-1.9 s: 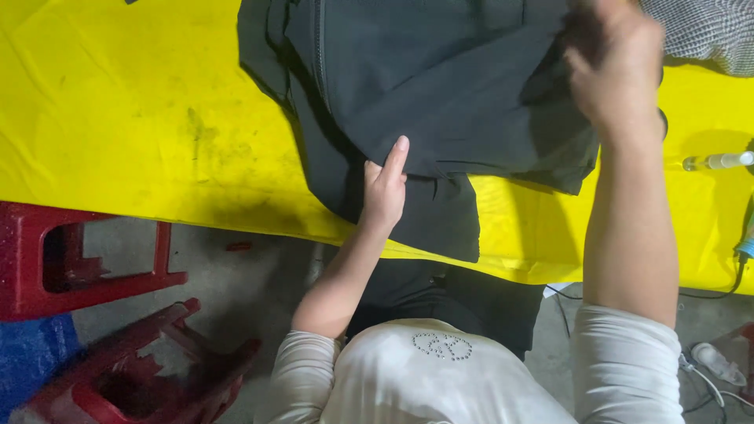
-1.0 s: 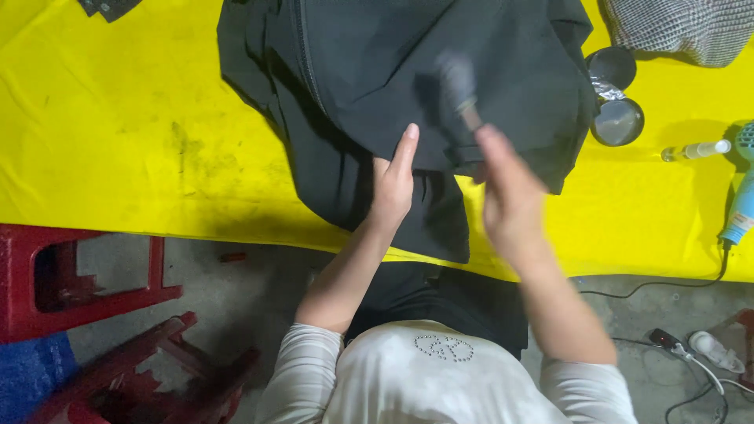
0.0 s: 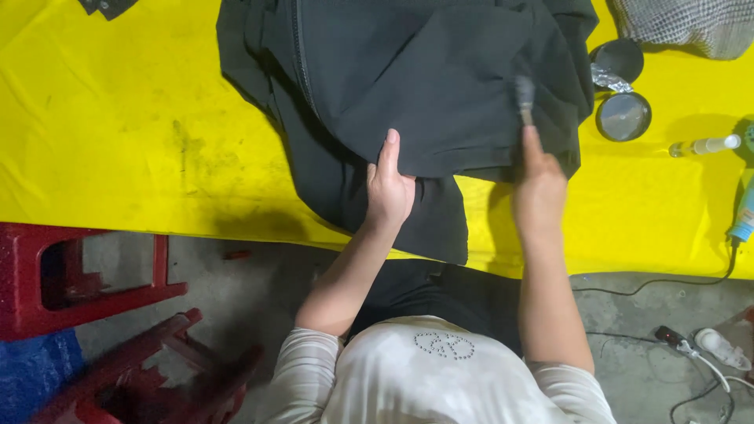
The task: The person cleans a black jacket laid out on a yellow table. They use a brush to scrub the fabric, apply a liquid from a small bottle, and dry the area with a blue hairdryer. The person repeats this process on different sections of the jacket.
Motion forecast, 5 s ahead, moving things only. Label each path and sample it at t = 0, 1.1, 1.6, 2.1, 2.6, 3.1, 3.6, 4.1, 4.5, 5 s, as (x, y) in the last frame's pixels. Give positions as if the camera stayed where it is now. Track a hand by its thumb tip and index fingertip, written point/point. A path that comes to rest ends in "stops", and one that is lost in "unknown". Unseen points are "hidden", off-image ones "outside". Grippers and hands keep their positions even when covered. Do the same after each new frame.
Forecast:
gray-tipped wooden brush: (528, 122) (465, 143) (424, 149) (460, 139) (468, 99) (493, 84) (498, 85) (521, 80) (482, 112) (473, 114)
left hand: (390, 136)/(394, 109) (363, 144)/(387, 120) (366, 147)/(385, 127) (389, 125)/(380, 96) (394, 72)/(396, 69) (378, 64)/(382, 101) (368, 72)/(388, 85) (370, 73)/(366, 118) (365, 78)/(371, 88) (360, 87)/(365, 123)
right hand: (536, 172)/(528, 126) (475, 191)/(464, 153) (448, 190)/(429, 161) (479, 175)/(463, 143) (470, 159)/(468, 110) (496, 138)/(495, 93) (496, 140)/(501, 90) (520, 113)/(521, 83) (496, 157)/(483, 114) (481, 159)/(476, 119)

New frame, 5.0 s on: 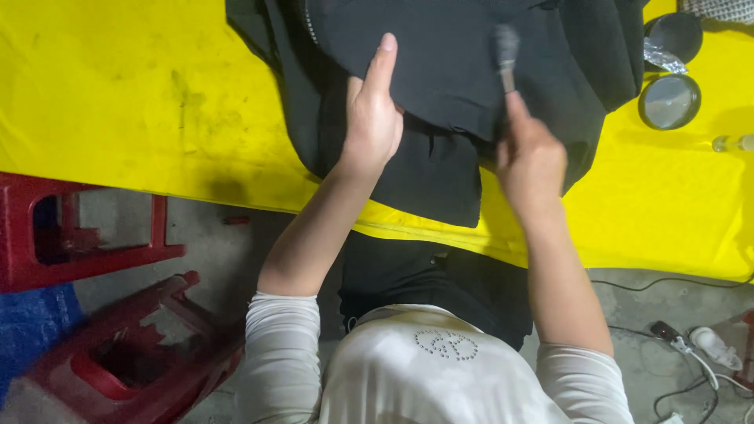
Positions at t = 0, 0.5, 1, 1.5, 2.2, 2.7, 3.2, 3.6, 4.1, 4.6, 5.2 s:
black zippered jacket: (434, 65) (435, 63) (431, 63) (432, 59) (449, 55) (448, 49) (441, 56) (436, 56) (432, 53) (430, 55) (442, 55)
gray-tipped wooden brush: (509, 88) (507, 95) (481, 73) (492, 92) (635, 145) (630, 170) stops
small clear spray bottle: (735, 144) (735, 144) (735, 144) (735, 144) (735, 144) (735, 144) (718, 89) (571, 52) (645, 12) (536, 29) outside
left hand: (388, 46)/(389, 90) (407, 103)/(391, 45) (388, 60)/(398, 73) (388, 53)/(394, 64) (392, 50)/(397, 23) (390, 49)/(389, 23) (388, 51)/(390, 30) (390, 52)/(389, 59) (390, 54)/(395, 62) (391, 53)/(393, 50) (404, 89)/(393, 59)
right hand: (510, 141)/(512, 94) (509, 140)/(510, 100) (480, 130)/(482, 80) (488, 148)/(488, 100) (613, 166)/(630, 155) (752, 153)/outside (696, 90)/(709, 76) (525, 72)/(604, 3) (606, 46)/outside (531, 65)/(556, 3) outside

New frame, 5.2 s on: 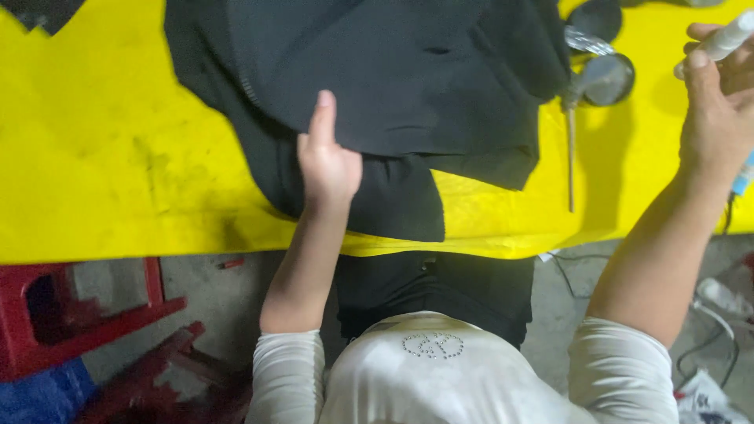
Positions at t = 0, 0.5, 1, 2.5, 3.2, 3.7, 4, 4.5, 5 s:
black zippered jacket: (371, 82) (377, 72) (368, 80) (358, 87) (364, 85) (363, 88) (357, 88) (368, 82) (358, 88)
small clear spray bottle: (716, 45) (716, 83) (665, 106) stops
blue hairdryer: (745, 177) (745, 177) (744, 93) (468, 81) (490, 102) (467, 100) (456, 80) (435, 187) (524, 55)
left hand: (345, 119)/(325, 96) (329, 94)/(341, 93) (335, 121)/(321, 91) (332, 103)/(338, 100) (363, 140)/(339, 95) (348, 125)/(336, 94) (330, 99)/(340, 107) (353, 137)/(343, 88) (333, 95)/(344, 102)
right hand: (693, 51)/(711, 30) (663, 91)/(713, 74) (737, 124)/(736, 141) (560, 126)/(537, 111) (543, 154)/(545, 120) (553, 160)/(520, 108) (549, 127)/(531, 99) (526, 204)/(499, 209) (587, 110)/(586, 87)

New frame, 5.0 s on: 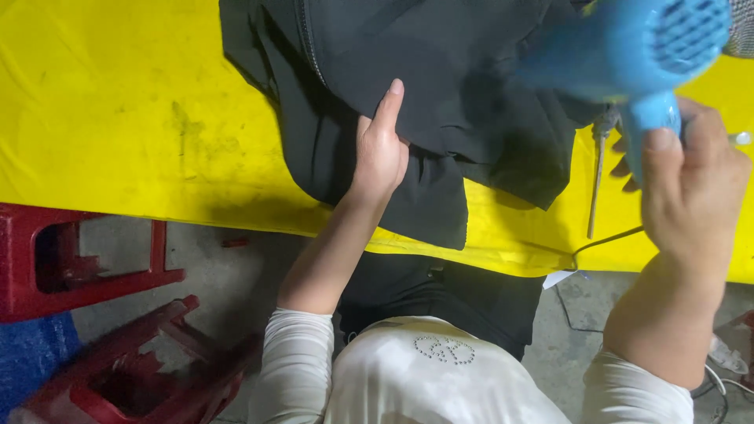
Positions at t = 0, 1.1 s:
left hand: (395, 84)/(399, 95) (400, 139)/(395, 91)
right hand: (647, 132)/(644, 112) (657, 112)/(634, 99)

